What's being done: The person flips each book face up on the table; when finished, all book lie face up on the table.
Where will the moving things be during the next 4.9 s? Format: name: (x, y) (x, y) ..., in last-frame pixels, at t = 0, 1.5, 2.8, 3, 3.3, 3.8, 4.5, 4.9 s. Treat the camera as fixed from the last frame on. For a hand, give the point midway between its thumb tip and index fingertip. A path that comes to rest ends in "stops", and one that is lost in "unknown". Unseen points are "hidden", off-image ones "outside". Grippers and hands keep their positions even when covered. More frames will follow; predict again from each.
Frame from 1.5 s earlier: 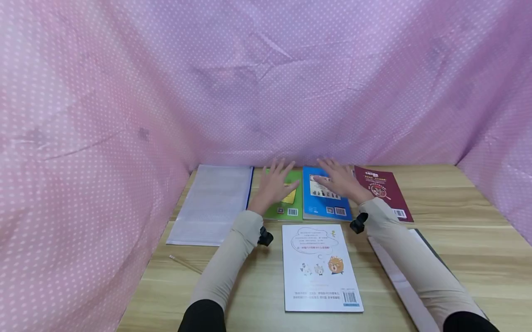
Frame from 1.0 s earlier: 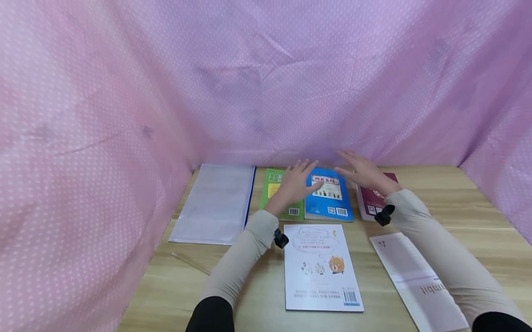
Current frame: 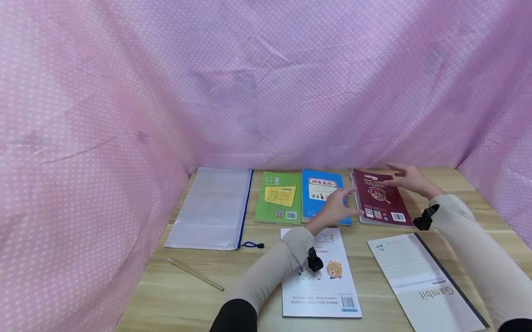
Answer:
left hand: (362, 201) (362, 212) stops
right hand: (386, 172) (392, 182) (392, 182) (392, 181) (394, 180) (395, 175) (396, 166) (394, 160)

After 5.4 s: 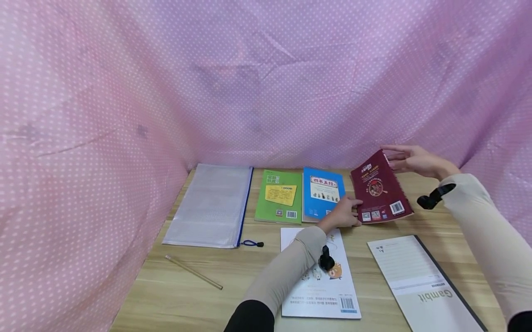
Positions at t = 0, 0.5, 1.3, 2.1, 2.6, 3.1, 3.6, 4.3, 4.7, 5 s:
maroon book with illustrated front cover: (380, 189) (375, 186) (364, 185) (350, 190) (347, 190) (348, 191) (354, 193) (364, 195) (370, 197) (374, 198)
left hand: (364, 214) (366, 210) (366, 176) (349, 177) (338, 183) (335, 188) (339, 194) (347, 201) (352, 204) (356, 205)
right hand: (388, 156) (380, 157) (364, 159) (350, 175) (347, 179) (350, 180) (358, 181) (372, 184) (379, 185) (384, 185)

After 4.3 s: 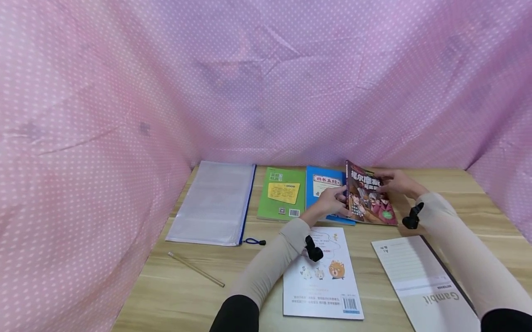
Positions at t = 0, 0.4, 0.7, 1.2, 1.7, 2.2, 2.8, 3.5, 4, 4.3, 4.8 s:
maroon book with illustrated front cover: (369, 195) (375, 196) (379, 197) stops
left hand: (351, 200) (357, 204) (361, 205) (363, 205) (365, 206) (367, 208) (369, 208) (355, 201) (326, 195) (315, 196) (312, 199)
right hand: (377, 183) (385, 183) (389, 184) (393, 184) (395, 184) (395, 184) (395, 185) (393, 184) (386, 177) (370, 174) (350, 178)

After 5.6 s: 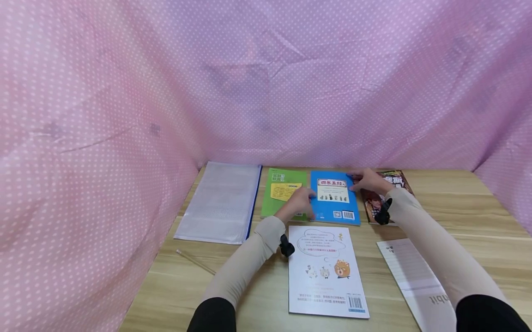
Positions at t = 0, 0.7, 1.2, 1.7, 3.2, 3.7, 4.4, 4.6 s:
right hand: (349, 181) (348, 181) (349, 179) (351, 177) (352, 160) (349, 160) (348, 165) (344, 164)

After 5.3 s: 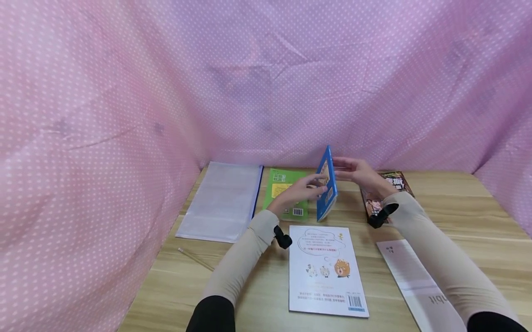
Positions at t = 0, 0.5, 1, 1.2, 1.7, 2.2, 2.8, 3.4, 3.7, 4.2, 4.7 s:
blue book: (327, 184) (319, 183) (312, 184) (307, 185) (302, 184) (309, 188) (317, 193) (325, 194) (330, 193) (336, 194) (336, 194)
left hand: (327, 183) (319, 177) (312, 176) (306, 176) (296, 177) (295, 184) (301, 200) (306, 200) (310, 199) (314, 199) (315, 200)
right hand: (332, 166) (322, 168) (313, 171) (309, 175) (306, 178) (315, 180) (326, 180) (335, 182) (340, 183) (345, 183) (347, 182)

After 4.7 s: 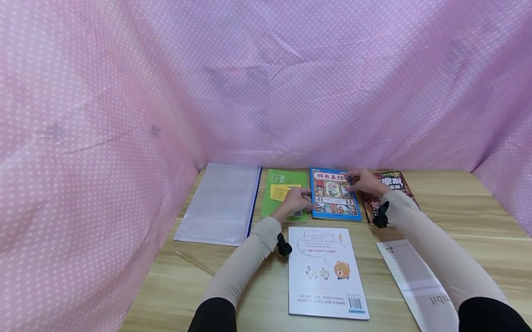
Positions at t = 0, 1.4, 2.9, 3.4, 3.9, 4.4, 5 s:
left hand: (314, 200) (318, 203) (319, 203) (306, 198) (284, 194) (271, 197) (265, 201)
right hand: (346, 182) (347, 184) (348, 185) (347, 180) (337, 174) (321, 175) (310, 179)

